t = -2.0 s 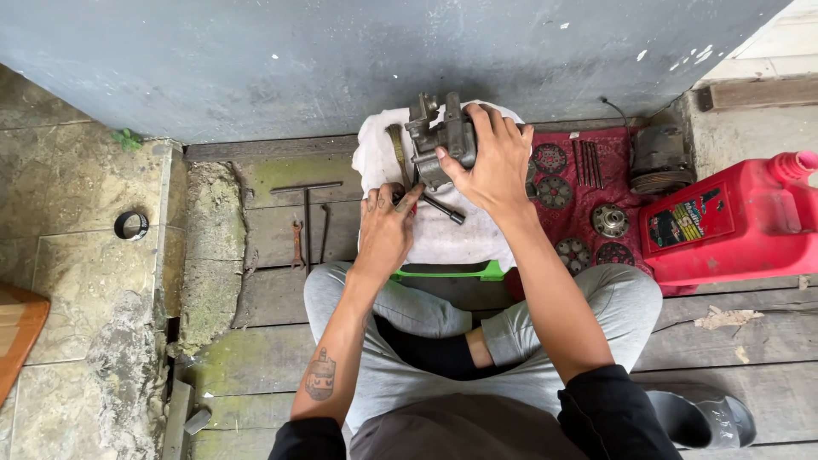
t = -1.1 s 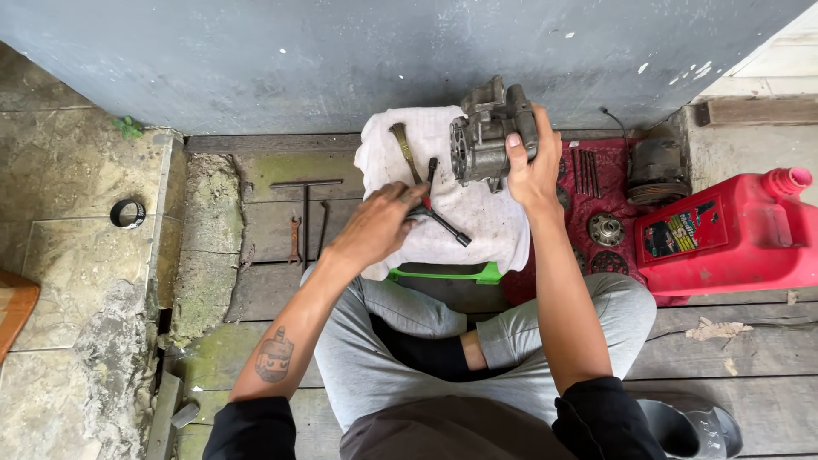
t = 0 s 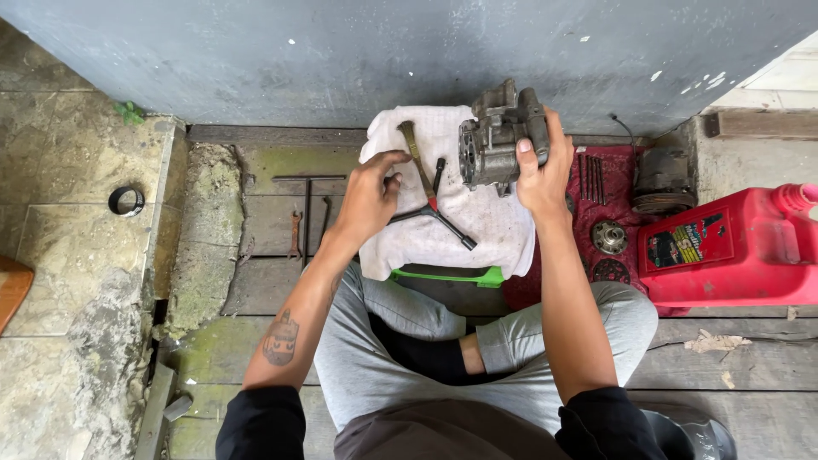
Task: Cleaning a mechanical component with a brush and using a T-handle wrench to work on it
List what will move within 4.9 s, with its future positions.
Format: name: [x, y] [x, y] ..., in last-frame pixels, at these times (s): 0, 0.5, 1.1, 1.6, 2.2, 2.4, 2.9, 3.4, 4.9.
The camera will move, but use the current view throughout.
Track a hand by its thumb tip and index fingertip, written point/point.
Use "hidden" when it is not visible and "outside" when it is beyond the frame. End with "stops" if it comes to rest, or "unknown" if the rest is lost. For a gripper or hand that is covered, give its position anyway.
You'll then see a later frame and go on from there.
black Y-shaped socket wrench: [429, 210] [431, 215] [433, 227] [410, 187] [420, 156] [426, 161] [431, 169] [400, 162] [441, 185]
left hand: [397, 178]/[412, 158] [445, 245]/[448, 221] [433, 245]/[441, 236] [396, 189]/[407, 176] [411, 149]/[418, 136] [418, 153]/[425, 142] [420, 160]/[414, 139] [390, 161]/[369, 152] [448, 188]/[452, 190]
right hand: [520, 148]/[526, 113] [519, 145]/[531, 107] [546, 131]/[534, 103] [544, 134]/[536, 109] [527, 142]/[530, 108] [526, 141]/[529, 107] [527, 139]/[534, 109] [526, 140]/[529, 103] [532, 137]/[534, 108]

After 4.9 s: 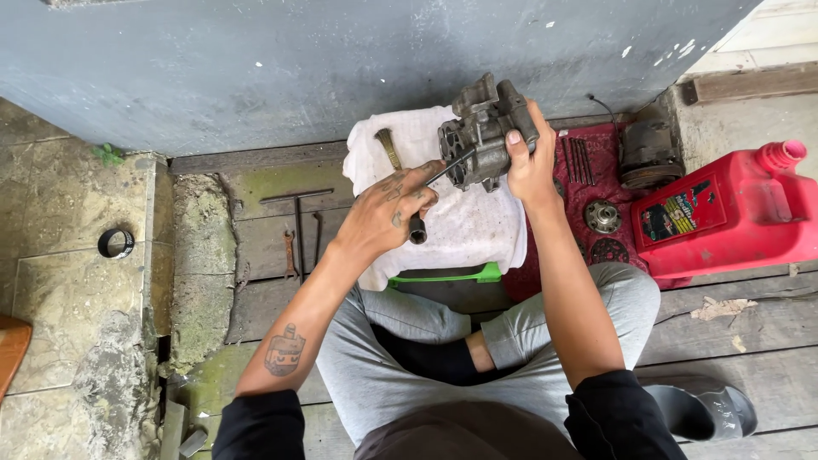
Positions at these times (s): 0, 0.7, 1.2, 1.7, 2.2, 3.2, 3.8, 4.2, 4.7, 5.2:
black Y-shaped socket wrench: [414, 195] [399, 176] [399, 178] [398, 177] [393, 175] [397, 173] [395, 181] [396, 187] [395, 173] [382, 172]
left hand: [425, 195]/[430, 196] [410, 173]/[401, 183] [413, 176]/[402, 188] [415, 189]/[404, 165] [401, 164]/[403, 158] [390, 153]/[410, 147] [384, 148]/[404, 172] [437, 180]/[418, 191] [392, 182]/[392, 156] [375, 141]/[377, 149]
right hand: [504, 132]/[504, 103] [491, 135]/[508, 92] [497, 142]/[498, 100] [495, 136]/[494, 93] [494, 131]/[491, 121] [503, 133]/[503, 125] [501, 130]/[501, 126] [492, 130]/[494, 128] [500, 130]/[497, 128] [496, 135]/[487, 126]

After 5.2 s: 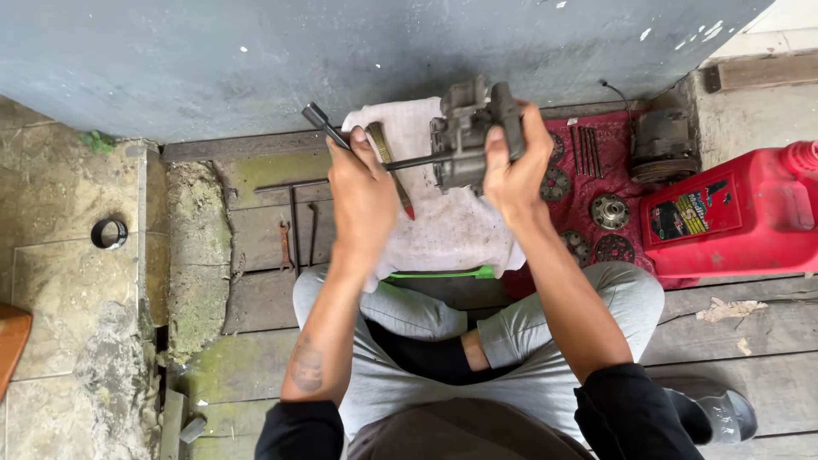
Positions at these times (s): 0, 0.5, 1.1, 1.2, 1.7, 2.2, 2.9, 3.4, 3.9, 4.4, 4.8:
grey metal compressor housing: [474, 135] [460, 141] [479, 127] [480, 127] [480, 126] [477, 128] [488, 126] [482, 128] stops
black Y-shaped socket wrench: [371, 166] [368, 181] [400, 169] [398, 164] [408, 174] [390, 155] [408, 159] [393, 157] [395, 164] [399, 163] [391, 162]
left hand: [362, 134]/[365, 141] [366, 160]/[382, 147] [384, 171]/[353, 121] [377, 166]/[304, 127] [427, 179]/[403, 147] [374, 139]/[389, 124] [403, 191]/[408, 146] [401, 169]/[403, 153] [379, 169]/[398, 148] [388, 188]/[397, 147] [396, 166]/[350, 116]
right hand: [493, 127]/[485, 116] [480, 131]/[479, 124] [511, 110]/[506, 114] [512, 111]/[507, 115] [509, 110]/[505, 114] [502, 113]/[500, 112] [523, 110]/[516, 120] [516, 115]/[507, 121] [511, 115]/[506, 118] stops

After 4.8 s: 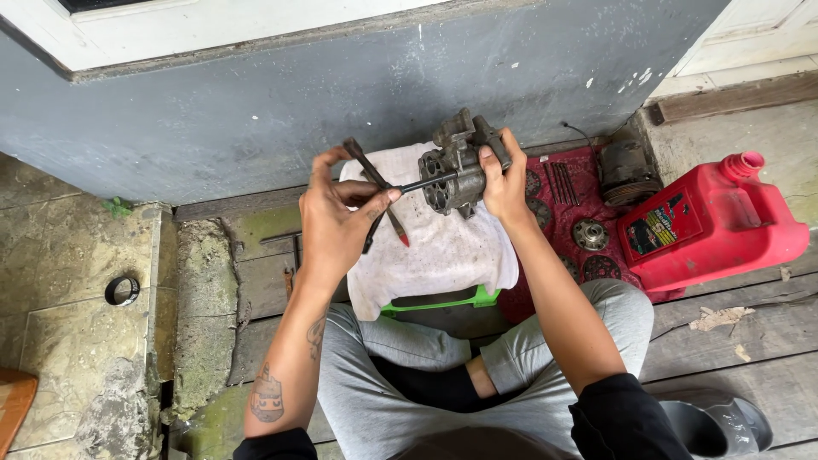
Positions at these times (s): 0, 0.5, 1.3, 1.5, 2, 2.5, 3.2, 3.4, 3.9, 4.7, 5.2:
left hand: [392, 196]/[352, 159] [379, 193]/[384, 173] [397, 193]/[387, 191] [388, 185]/[342, 166] [379, 213]/[385, 172] [394, 191]/[380, 176] [379, 214]/[385, 172] [378, 207]/[385, 169] [399, 195]/[355, 159] [385, 209]/[396, 173] [395, 189]/[367, 161]

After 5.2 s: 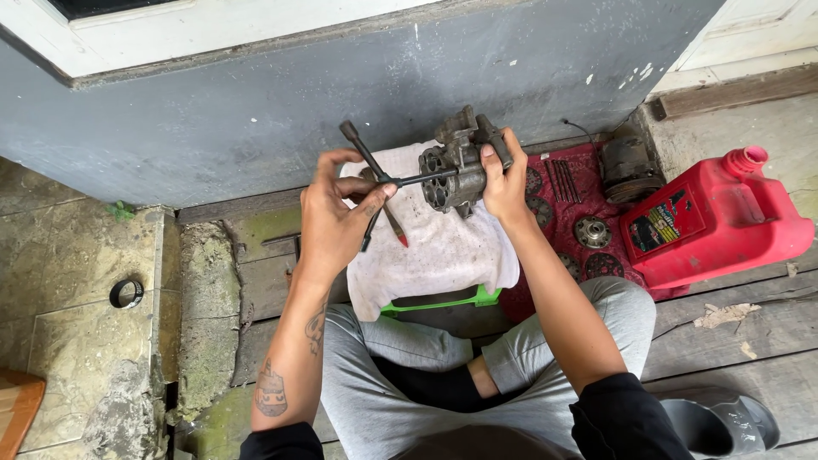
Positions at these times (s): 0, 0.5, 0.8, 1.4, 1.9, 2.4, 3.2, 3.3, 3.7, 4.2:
left hand: [392, 189]/[364, 162] [371, 214]/[389, 172] [379, 210]/[388, 173] [399, 188]/[396, 177] [403, 187]/[409, 174] [390, 188]/[399, 179] [390, 192]/[398, 185] stops
right hand: [486, 148]/[478, 149] [485, 147]/[480, 150] [486, 147]/[480, 149] [493, 146]/[487, 152] [486, 150]/[484, 150] [505, 167]/[499, 142] [508, 151]/[501, 178] [511, 150]/[505, 177] [512, 163]/[507, 161] [504, 158]/[499, 172]

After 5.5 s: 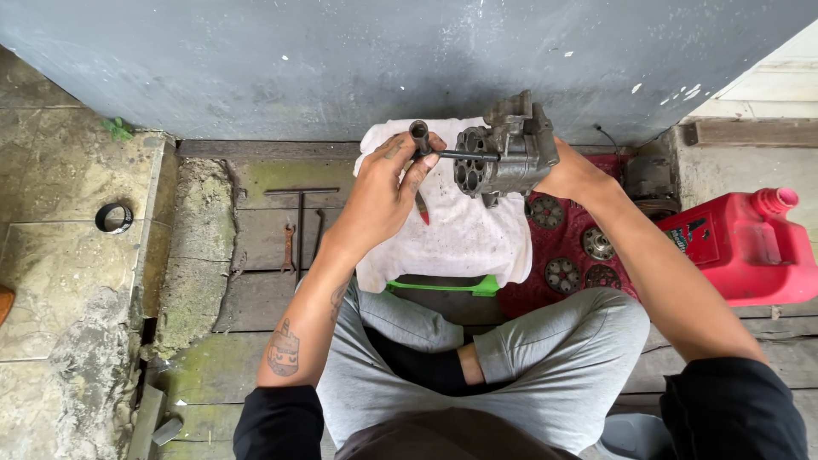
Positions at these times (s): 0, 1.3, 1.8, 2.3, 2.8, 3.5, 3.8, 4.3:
black Y-shaped socket wrench: [426, 149] [416, 157] [416, 156] [410, 158] [414, 160] stops
left hand: [433, 160]/[442, 151] [422, 166]/[431, 156] [425, 166]/[432, 158] [422, 167]/[429, 161] stops
right hand: [537, 153]/[537, 115] [511, 181]/[516, 152] [537, 158]/[531, 169] [547, 144]/[537, 158] [551, 151]/[542, 158] [543, 147]/[536, 158] [545, 135]/[541, 165] [551, 138]/[539, 159]

